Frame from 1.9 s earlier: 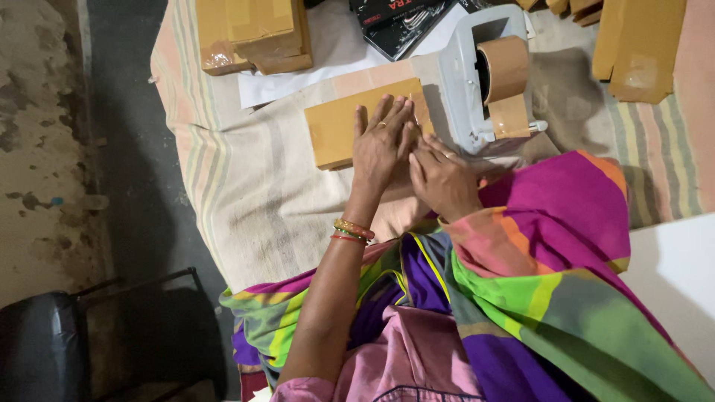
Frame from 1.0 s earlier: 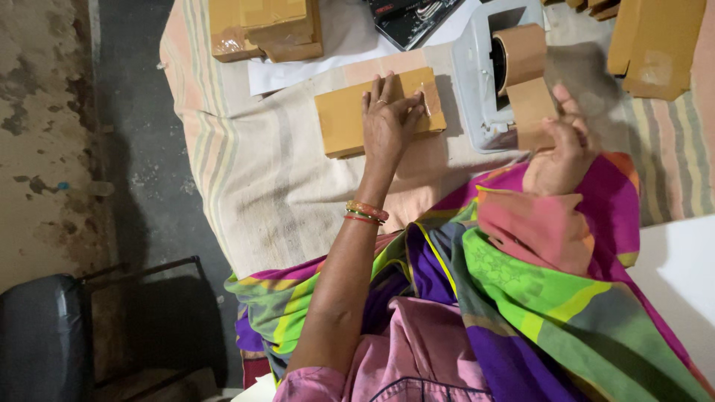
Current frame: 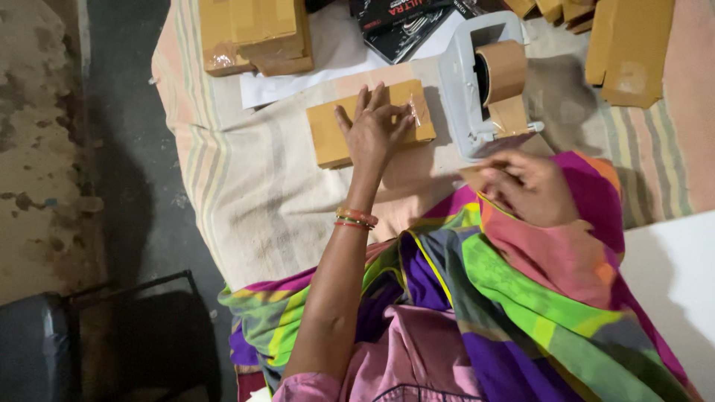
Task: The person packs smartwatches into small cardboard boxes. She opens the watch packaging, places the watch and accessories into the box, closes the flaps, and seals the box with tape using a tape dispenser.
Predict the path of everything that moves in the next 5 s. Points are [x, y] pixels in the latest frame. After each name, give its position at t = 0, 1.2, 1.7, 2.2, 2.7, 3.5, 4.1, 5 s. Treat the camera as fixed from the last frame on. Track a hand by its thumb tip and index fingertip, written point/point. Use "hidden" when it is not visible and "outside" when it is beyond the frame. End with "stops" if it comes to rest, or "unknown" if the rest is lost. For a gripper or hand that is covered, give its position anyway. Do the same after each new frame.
strip of brown tape: [478, 178] [418, 102] [418, 98] [417, 94] [412, 90] [415, 102] [410, 93] hidden
left hand: [411, 119]/[406, 109] [411, 116]/[400, 89] [398, 112]/[396, 79] [409, 115]/[401, 80] [404, 104]/[399, 92] [403, 107]/[395, 94] [400, 110]/[391, 75] [406, 115]/[397, 78]
right hand: [488, 171]/[484, 162] [419, 89]/[451, 31] [388, 109]/[404, 72] [420, 128]/[414, 111] [420, 133]/[412, 109] [410, 134]/[416, 126] [404, 118]/[422, 79] [409, 130]/[410, 94]

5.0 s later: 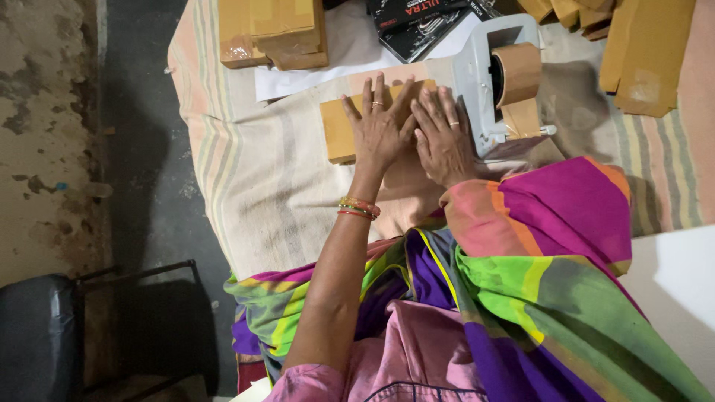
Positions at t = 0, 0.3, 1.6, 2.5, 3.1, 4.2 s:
small taped brown cardboard box: [383, 121] [382, 120] [383, 121] [384, 122] [274, 96] [240, 34]
strip of brown tape: hidden hidden [424, 101] [426, 108] [293, 56] hidden
left hand: [418, 115]/[410, 79] [417, 117]/[413, 81] [351, 129]/[324, 126] [348, 131]/[337, 143] [242, 140]/[258, 145] [373, 92]/[371, 75]
right hand: [421, 130]/[424, 95] [416, 122]/[423, 86] [415, 153]/[426, 116] [441, 144]/[434, 143] [432, 136]/[435, 122] [421, 136]/[422, 128]

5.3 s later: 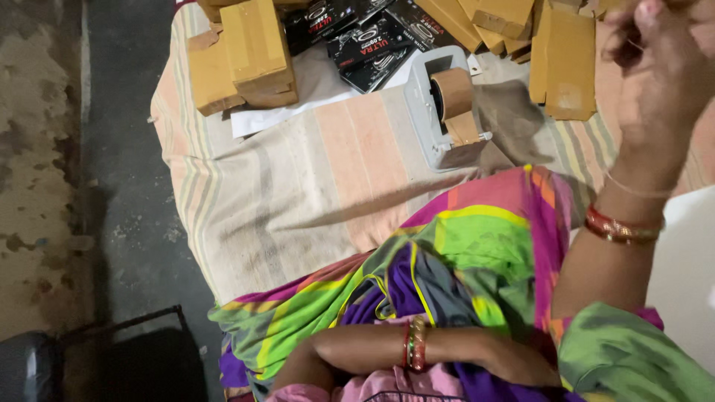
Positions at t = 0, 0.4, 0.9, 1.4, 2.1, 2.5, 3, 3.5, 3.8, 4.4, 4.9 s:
unsealed brown cardboard box with open flaps: [565, 61] [543, 49] [552, 29] [534, 67] stops
black smartwatch box lid: [422, 25] [422, 25] [422, 25] [412, 17] outside outside [339, 104] [346, 104] stops
white smartwatch box tray: hidden hidden hidden hidden [425, 12] [337, 33] [312, 105] hidden hidden hidden [353, 138]
left hand: [541, 368]/[523, 344] [427, 213]/[425, 199] [333, 112]/[331, 115] [338, 115]/[336, 119] [337, 120]/[334, 124] [321, 111]/[320, 107] [323, 113]/[317, 108] [335, 125]/[339, 117] [337, 121]/[337, 110] [333, 119]/[336, 112] [330, 118]/[331, 108]
right hand: [630, 23]/[622, 27] [525, 63]/[555, 49] [537, 57]/[547, 51] [432, 65]/[435, 50] [435, 16]/[435, 16] [384, 65]/[388, 48] [344, 169]/[358, 113] [355, 152]/[366, 105] [356, 144]/[362, 107] [352, 147]/[356, 105] [354, 142]/[355, 106]

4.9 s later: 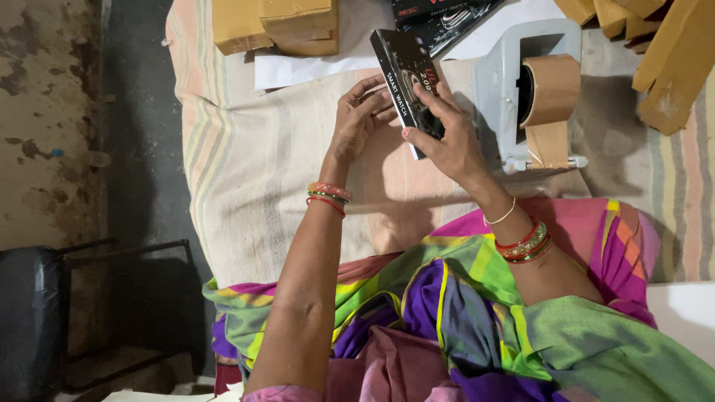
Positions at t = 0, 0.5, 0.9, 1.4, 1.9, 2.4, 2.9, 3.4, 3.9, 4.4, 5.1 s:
black smartwatch box lid: [411, 89] [414, 81] [440, 78] [448, 69] [425, 95] [437, 86] stops
white smartwatch box tray: [407, 125] [394, 105] [391, 106] [385, 111] [377, 128] [383, 122] [405, 97] [459, 72] [439, 85] [375, 117] [374, 114]
black ribbed watch strap: hidden [396, 123] [383, 130] [380, 137] [367, 147] [371, 144] [394, 126] [418, 107] [359, 142] [344, 139] [410, 92]
black watch strap with buckle: hidden [388, 89] [377, 97] [370, 106] [362, 115] [360, 114] [375, 102] [392, 90] hidden hidden [348, 169]
white charging cable with round puck: hidden hidden [413, 105] [406, 110] [401, 129] [400, 116] [397, 116] [394, 116] [364, 129] [333, 143] [316, 133]
smartwatch body: hidden [426, 140] [414, 149] [414, 151] [402, 172] [410, 161] [429, 173] [452, 188] stops
left hand: [383, 92]/[387, 76] [371, 90]/[381, 73] [363, 84]/[372, 76] [352, 99]/[361, 91] [344, 111]/[355, 104] [348, 104]/[360, 96] [374, 78]/[400, 50] [362, 83]/[378, 57] [331, 106]/[347, 87] [303, 115]/[321, 94] [325, 117]/[329, 108]
right hand: [407, 133]/[419, 85] [423, 120]/[427, 74] [456, 95]/[451, 71] [473, 104]/[483, 51] [451, 117]/[447, 86] [416, 126]/[414, 126] [417, 132]/[426, 86] [463, 96]/[456, 65] [453, 118]/[444, 96] [397, 139]/[406, 106] [425, 122]/[421, 121]

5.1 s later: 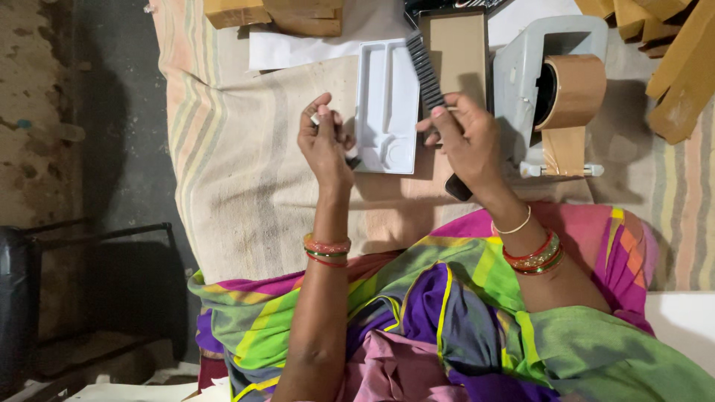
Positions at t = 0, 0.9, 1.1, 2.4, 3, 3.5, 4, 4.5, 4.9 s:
black ribbed watch strap: [426, 80] [378, 90] [368, 94] [372, 126] stops
black watch strap with buckle: [351, 160] [342, 153] [329, 144] [370, 97] stops
white charging cable with round puck: [318, 121] [338, 150] [337, 145] [345, 148] [346, 147] [383, 91] [405, 88] [404, 99] [404, 99]
smartwatch body: [458, 188] [458, 188] [458, 188] [458, 188] [458, 188] [458, 188] [458, 188] [445, 172] [435, 160]
left hand: [329, 104]/[333, 94] [315, 124]/[325, 109] [324, 126]/[325, 107] [319, 121]/[334, 113] [314, 121]/[334, 106] [351, 116]/[338, 99] stops
right hand: [436, 113]/[431, 111] [385, 110]/[397, 100] [371, 116]/[382, 110] [382, 113]/[385, 100] [355, 163]/[353, 145] [403, 104]/[402, 100] [398, 116]/[402, 114] [450, 177]/[450, 165] [427, 161]/[433, 147]

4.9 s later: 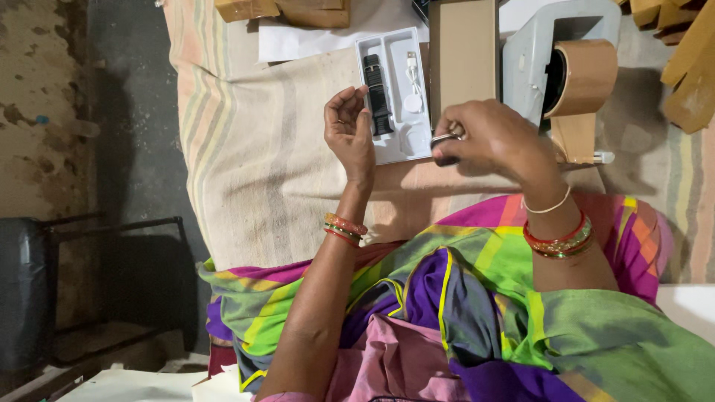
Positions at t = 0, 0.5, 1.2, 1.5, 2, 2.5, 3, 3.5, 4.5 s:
smartwatch body: [446, 148] [414, 138] [428, 93] [470, 75] [471, 90] [435, 113] [415, 139] stops
right hand: [438, 151]/[443, 138] [418, 129]/[410, 118] [425, 100]/[430, 75] [522, 37]/[464, 66] [543, 30]/[448, 32] [416, 120]/[418, 112] [411, 123]/[417, 118] [418, 125]/[425, 122] [499, 73]/[501, 65]

